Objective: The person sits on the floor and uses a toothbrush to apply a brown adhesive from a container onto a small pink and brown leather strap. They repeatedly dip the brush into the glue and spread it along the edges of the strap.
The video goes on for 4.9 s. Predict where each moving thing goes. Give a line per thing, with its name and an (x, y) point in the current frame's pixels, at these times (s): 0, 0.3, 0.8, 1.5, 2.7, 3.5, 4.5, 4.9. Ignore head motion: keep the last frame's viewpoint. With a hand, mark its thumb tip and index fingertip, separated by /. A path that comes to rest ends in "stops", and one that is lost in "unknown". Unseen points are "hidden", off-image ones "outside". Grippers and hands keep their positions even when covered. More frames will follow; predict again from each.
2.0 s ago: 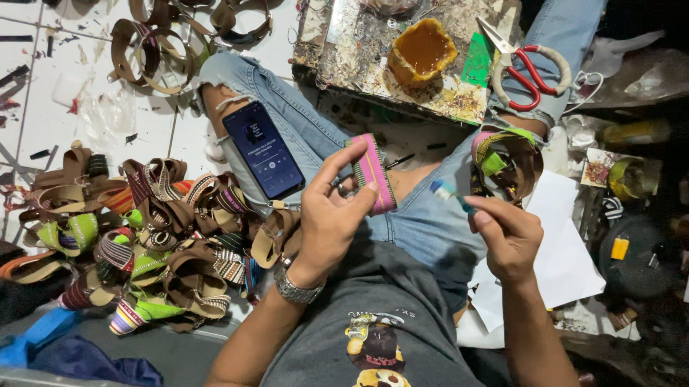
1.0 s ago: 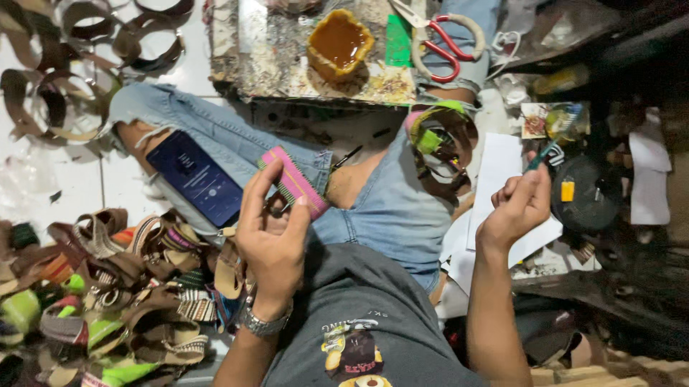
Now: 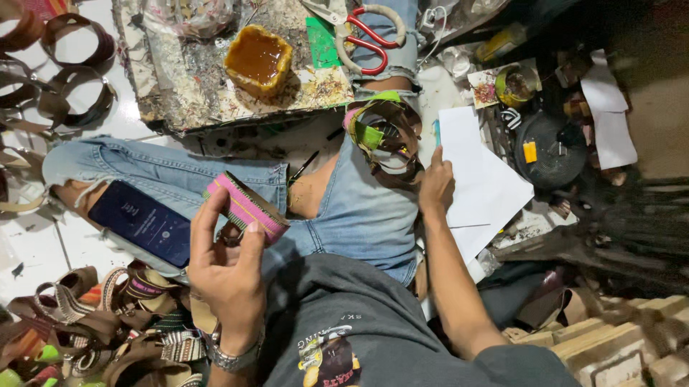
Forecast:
pink and brown strap loop: (247, 209) (257, 199) (261, 199) (268, 199) (266, 196) (280, 199) (267, 201) (271, 199)
teal toothbrush: (437, 138) (439, 137) (459, 127) (462, 142) (377, 188) (330, 215) (362, 206) (322, 256)
left hand: (252, 223)/(221, 191) (262, 214)/(235, 181) (265, 217)/(240, 181) (273, 215)/(248, 179) (287, 215)/(260, 179) (313, 220)/(273, 177) (271, 229)/(257, 177) (249, 220)/(246, 170)
right hand: (435, 166)/(439, 147) (438, 169)/(441, 145) (457, 159)/(463, 138) (456, 173)/(463, 153) (391, 213)/(370, 202) (347, 234)/(327, 231) (318, 231)/(328, 209) (312, 228)/(314, 223)

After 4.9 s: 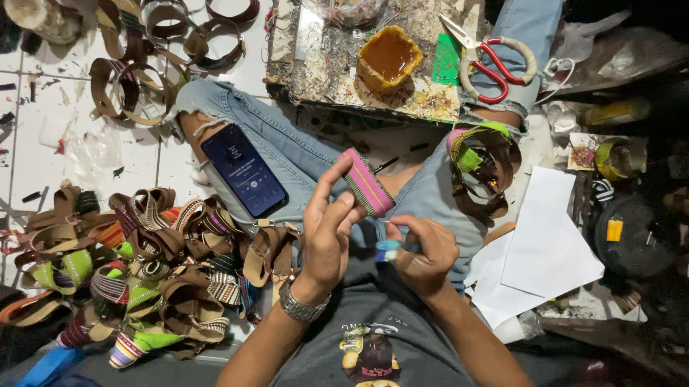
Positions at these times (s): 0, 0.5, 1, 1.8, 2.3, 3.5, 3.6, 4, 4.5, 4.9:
pink and brown strap loop: (366, 184) (358, 183) (368, 184) (379, 183) (397, 189) (405, 155) (394, 154) (386, 148) (365, 165) (368, 164)
teal toothbrush: (392, 248) (442, 202) (415, 192) (426, 188) (450, 186) (429, 170) (421, 169) (423, 163) (434, 169) (428, 173)
left hand: (348, 197)/(347, 155) (361, 200)/(346, 161) (369, 207)/(372, 182) (382, 213)/(394, 195) (325, 185)/(346, 191) (335, 209)/(377, 181) (351, 207)/(385, 189) (350, 211)/(386, 182) (360, 238)/(391, 196) (351, 223)/(385, 191)
right hand: (387, 221)/(391, 216) (424, 207)/(409, 211) (380, 212)/(386, 209) (388, 205)/(395, 201) (410, 202)/(412, 199) (380, 208)/(390, 172) (377, 204)/(375, 169) (386, 206)/(358, 176) (403, 198)/(370, 186) (387, 208)/(374, 184)

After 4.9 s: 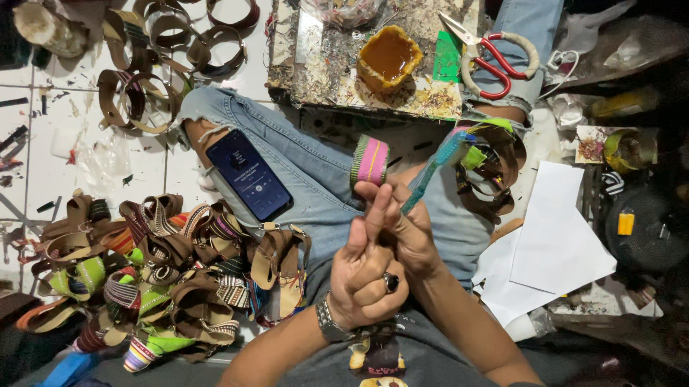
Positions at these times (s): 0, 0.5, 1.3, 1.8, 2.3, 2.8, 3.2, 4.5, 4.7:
pink and brown strap loop: (370, 164) (367, 162) (386, 143) (408, 148) (400, 178) (378, 194) (368, 189) (351, 185) (352, 186)
teal toothbrush: (431, 171) (432, 165) (446, 143) (477, 151) (468, 204) (437, 211) (445, 168) (423, 71) (428, 91)
left hand: (355, 224)/(387, 190) (359, 222)/(386, 192) (365, 222)/(399, 193) (368, 220)/(373, 219) (377, 195)/(384, 176) (386, 206)/(382, 202) (376, 199)/(372, 190) (365, 189)/(358, 185) (364, 191)/(356, 185)
right hand: (390, 208)/(377, 184) (392, 200)/(379, 161) (412, 180)/(403, 134) (434, 174)/(423, 143) (426, 220)/(414, 188) (409, 220)/(398, 199) (461, 195)/(438, 178) (448, 95)/(444, 88) (453, 112)/(448, 101)

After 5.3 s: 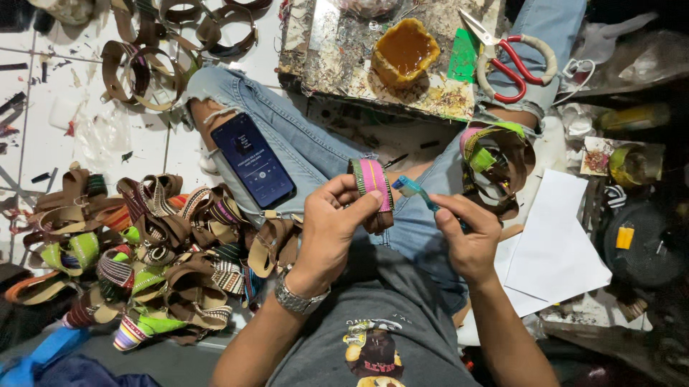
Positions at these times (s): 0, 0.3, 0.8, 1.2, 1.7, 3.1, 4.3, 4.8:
pink and brown strap loop: (371, 190) (370, 191) (369, 190) (368, 189) (367, 188) (366, 186) (370, 186) (359, 179)
teal toothbrush: (424, 197) (420, 201) (426, 202) (426, 195) (425, 198) (418, 203) (430, 183) (441, 190)
left hand: (383, 195)/(379, 186) (381, 195)/(377, 186) (381, 194)/(376, 187) (378, 198)/(371, 193) (373, 195)/(365, 193) (373, 190)/(366, 182) (378, 202)/(361, 163) (367, 195)/(342, 159)
right hand: (438, 208)/(432, 195) (434, 211)/(427, 199) (446, 211)/(439, 199) (449, 202)/(445, 193) (452, 204)/(446, 196) (441, 208)/(436, 201) (450, 197)/(441, 186) (462, 207)/(442, 201)

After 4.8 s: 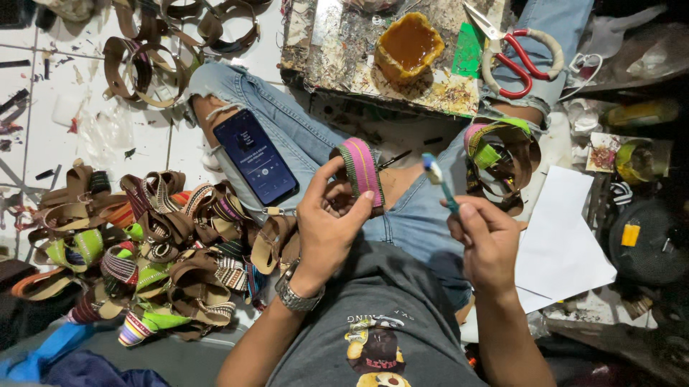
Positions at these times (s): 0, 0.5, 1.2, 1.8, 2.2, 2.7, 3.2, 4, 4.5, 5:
pink and brown strap loop: (362, 176) (359, 179) (368, 187) (381, 188) (371, 187) (386, 192) (378, 194) (392, 190) (380, 184) (397, 179)
teal toothbrush: (445, 187) (435, 194) (444, 172) (419, 169) (410, 197) (436, 165) (411, 195) (439, 158) (413, 198) (434, 169)
left hand: (370, 192)/(345, 156) (363, 193)/(340, 158) (374, 206)/(329, 150) (384, 214)/(352, 154) (361, 190)/(322, 143) (388, 211)/(367, 156) (368, 188)/(340, 145) (394, 216)/(366, 157) (380, 191)/(352, 144) (389, 206)/(375, 159)
right hand: (466, 205)/(445, 199) (454, 205)/(450, 194) (457, 199)/(451, 183) (382, 205)/(386, 198) (382, 228)/(387, 221) (398, 195)/(394, 176) (387, 227)/(393, 217) (398, 186)/(398, 178) (391, 221)/(390, 212) (399, 194)/(402, 191)

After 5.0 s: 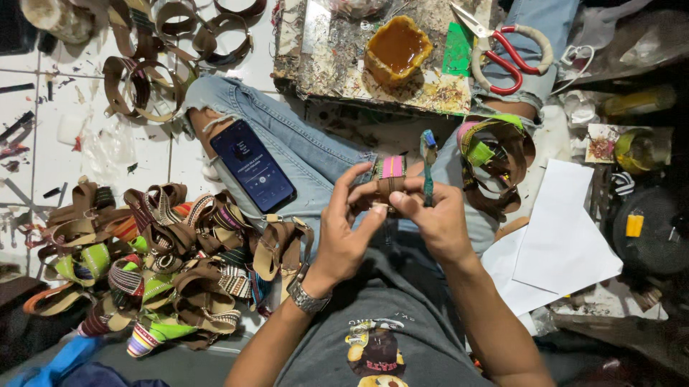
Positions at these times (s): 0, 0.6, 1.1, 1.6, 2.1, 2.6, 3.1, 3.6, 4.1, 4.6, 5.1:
pink and brown strap loop: (391, 181) (373, 173) (372, 174) (365, 177) (360, 173) (361, 173) (358, 173) (360, 183) (366, 189) (367, 187) (360, 186)
teal toothbrush: (427, 170) (420, 172) (417, 174) (444, 153) (446, 100) (421, 55) (435, 61) (428, 154) (412, 186) (415, 187) (412, 200)
left hand: (382, 208)/(367, 162) (374, 193)/(378, 177) (376, 186)/(377, 185) (372, 185)/(371, 190) (365, 183)/(363, 189) (364, 185)/(364, 184) (362, 181)/(362, 183) (360, 180)/(360, 196) (365, 184)/(369, 197) (368, 186)/(369, 200) (372, 179)/(375, 200)
right hand: (394, 195)/(397, 192) (383, 198)/(389, 197) (384, 199)/(388, 195) (454, 186)/(431, 175) (472, 125)/(468, 108) (448, 72)/(439, 65) (458, 85)/(457, 77) (450, 171)/(441, 162) (432, 198)/(424, 187) (436, 197)/(430, 184) (436, 204)/(431, 195)

